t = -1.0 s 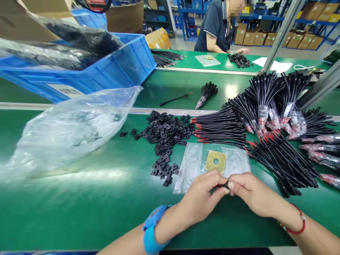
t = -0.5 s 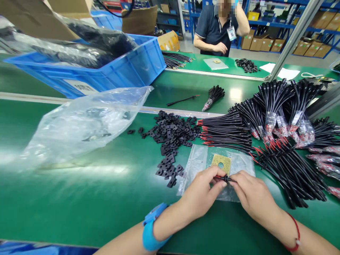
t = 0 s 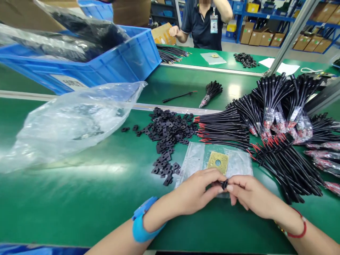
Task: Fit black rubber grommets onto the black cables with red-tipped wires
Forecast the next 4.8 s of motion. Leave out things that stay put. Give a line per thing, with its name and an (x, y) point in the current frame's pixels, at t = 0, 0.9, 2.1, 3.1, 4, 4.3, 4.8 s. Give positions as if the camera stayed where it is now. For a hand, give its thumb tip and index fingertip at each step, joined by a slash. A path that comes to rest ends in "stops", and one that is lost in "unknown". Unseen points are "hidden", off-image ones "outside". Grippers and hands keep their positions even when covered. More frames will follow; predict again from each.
black cable with red-tipped wires: (227, 185) (299, 152) hidden hidden hidden hidden hidden
black cable with red-tipped wires: hidden hidden (234, 142) (232, 169) (229, 178) (229, 182) (226, 184)
black rubber grommet: hidden (173, 139) (192, 143) (213, 161) (221, 175) (223, 181) (224, 183)
left hand: (221, 187)/(227, 189) (176, 141)/(179, 136) (194, 148)/(199, 143) (214, 163)/(216, 157) (220, 180)/(218, 178) (219, 184)/(221, 186) (221, 185)/(222, 188)
right hand: (227, 188)/(231, 200) (296, 148)/(299, 143) (233, 145)/(225, 132) (239, 173)/(228, 169) (233, 181)/(231, 186) (230, 182)/(234, 197) (225, 183)/(227, 197)

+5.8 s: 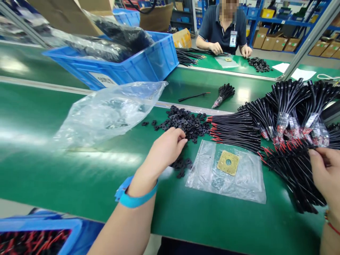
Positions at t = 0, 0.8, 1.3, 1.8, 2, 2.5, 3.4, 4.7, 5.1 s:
black cable with red-tipped wires: hidden (232, 142) (243, 141) (239, 165) (246, 163) (243, 170) (245, 174) (244, 191) (243, 198)
black rubber grommet: hidden hidden (214, 149) (225, 156) (226, 157) (227, 159) (235, 172) (236, 188) (239, 197)
left hand: (187, 141)/(186, 141) (190, 142)/(189, 142) (215, 153)/(214, 148) (228, 160)/(224, 155) (229, 161)/(226, 156) (229, 164)/(226, 158) (239, 176)/(232, 171) (236, 196)/(234, 193) (238, 205)/(238, 204)
right hand: (309, 154)/(309, 152) (230, 146)/(228, 145) (243, 145)/(236, 142) (245, 168)/(240, 169) (249, 166)/(242, 165) (249, 172)/(241, 171) (250, 178)/(243, 178) (240, 193)/(238, 199) (242, 200)/(245, 215)

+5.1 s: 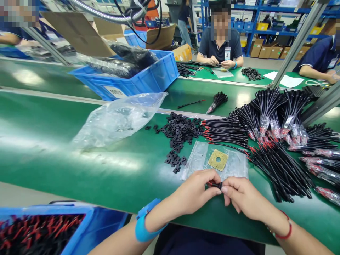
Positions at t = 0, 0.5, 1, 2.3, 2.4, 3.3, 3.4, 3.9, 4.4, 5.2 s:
black cable with red-tipped wires: (223, 186) (219, 193) (283, 158) hidden hidden hidden hidden hidden hidden hidden
black rubber grommet: (220, 186) (216, 192) hidden hidden hidden hidden hidden hidden hidden hidden
black cable with red-tipped wires: hidden hidden hidden (225, 164) (226, 163) (230, 157) (230, 158) (228, 165) stops
black rubber grommet: hidden hidden hidden (201, 148) (209, 147) (221, 153) (221, 154) (223, 162) (225, 165) (225, 164)
left hand: (218, 191)/(218, 190) (213, 194)/(216, 197) (162, 162)/(164, 161) (202, 150)/(205, 145) (210, 151)/(213, 144) (221, 157)/(226, 152) (222, 156)/(224, 151) (222, 166)/(221, 163) (222, 169)/(224, 168) (223, 167)/(225, 166)
right hand: (222, 187)/(225, 201) (216, 192)/(220, 204) (278, 156)/(284, 155) (233, 168)/(225, 166) (233, 167)/(226, 166) (234, 162)/(227, 158) (234, 163)/(227, 158) (231, 167)/(231, 177) (229, 168)/(232, 181) (230, 168)/(229, 173)

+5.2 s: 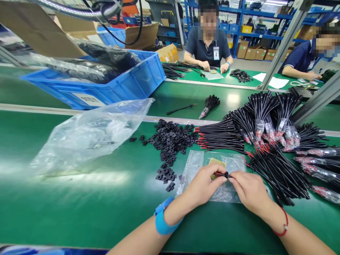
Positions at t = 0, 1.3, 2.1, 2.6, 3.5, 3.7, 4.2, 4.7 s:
black cable with red-tipped wires: (231, 177) (284, 157) hidden hidden hidden hidden hidden hidden
black cable with red-tipped wires: hidden hidden (218, 146) (227, 166) (234, 169) (234, 170) (232, 175) (231, 181)
black rubber grommet: hidden hidden (161, 185) (167, 178) (219, 162) (220, 166) (224, 172) (225, 180)
left hand: (224, 179)/(226, 177) (226, 177)/(229, 167) (160, 189)/(164, 186) (167, 183)/(170, 181) (221, 165)/(220, 162) (223, 169)/(222, 164) (224, 175)/(225, 174) (223, 181)/(228, 183)
right hand: (232, 179)/(231, 184) (279, 154)/(279, 155) (218, 148)/(216, 148) (234, 168)/(222, 160) (239, 174)/(230, 169) (239, 175)/(231, 171) (235, 179)/(233, 181) (232, 182)/(235, 195)

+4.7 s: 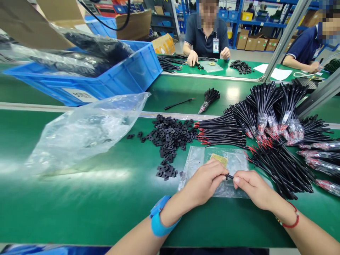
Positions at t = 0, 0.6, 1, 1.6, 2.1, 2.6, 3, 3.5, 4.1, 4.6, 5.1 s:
black cable with red-tipped wires: (232, 177) (232, 180) (231, 173) (234, 176) (263, 161) (284, 153) hidden hidden hidden hidden hidden
black rubber grommet: (227, 176) (229, 179) (228, 171) (230, 174) (259, 154) hidden hidden hidden hidden hidden hidden
black cable with red-tipped wires: hidden hidden hidden hidden hidden hidden hidden (220, 142) (226, 165) stops
black rubber grommet: hidden hidden hidden hidden hidden hidden hidden hidden (199, 151) (208, 158) (211, 158)
left hand: (224, 177)/(229, 179) (226, 180)/(232, 183) (225, 175)/(228, 170) (230, 179)/(229, 175) (215, 153)/(216, 157) (176, 141)/(174, 146) (183, 148)/(182, 148) (184, 150)/(186, 145) (202, 154)/(201, 151) (209, 162)/(210, 155) (211, 161)/(213, 156)
right hand: (233, 178)/(237, 191) (232, 181)/(235, 194) (232, 175)/(230, 181) (235, 179)/(234, 185) (262, 161)/(261, 163) (280, 151)/(282, 148) (250, 153)/(249, 149) (218, 144)/(218, 144) (232, 169)/(225, 166) stops

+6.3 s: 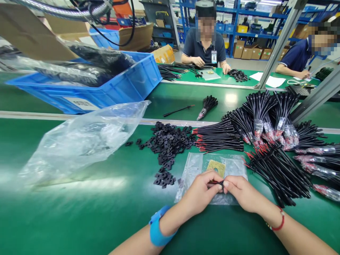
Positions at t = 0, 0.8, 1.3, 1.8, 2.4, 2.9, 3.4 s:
black cable with red-tipped wires: (224, 184) (223, 185) (281, 153) hidden hidden hidden hidden
black cable with red-tipped wires: hidden hidden hidden hidden (216, 146) (229, 151) (224, 169)
black rubber grommet: hidden hidden hidden hidden hidden (190, 155) (200, 160)
left hand: (222, 188)/(223, 188) (218, 187)/(222, 185) (169, 153)/(169, 151) (171, 155)/(168, 157) (179, 155)/(178, 156) (190, 160)/(193, 153) (201, 164)/(205, 156)
right hand: (224, 181)/(225, 195) (222, 185)/(223, 196) (278, 154)/(280, 152) (270, 154)/(268, 148) (217, 148)/(215, 148) (231, 157)/(223, 148) (232, 172)/(224, 170)

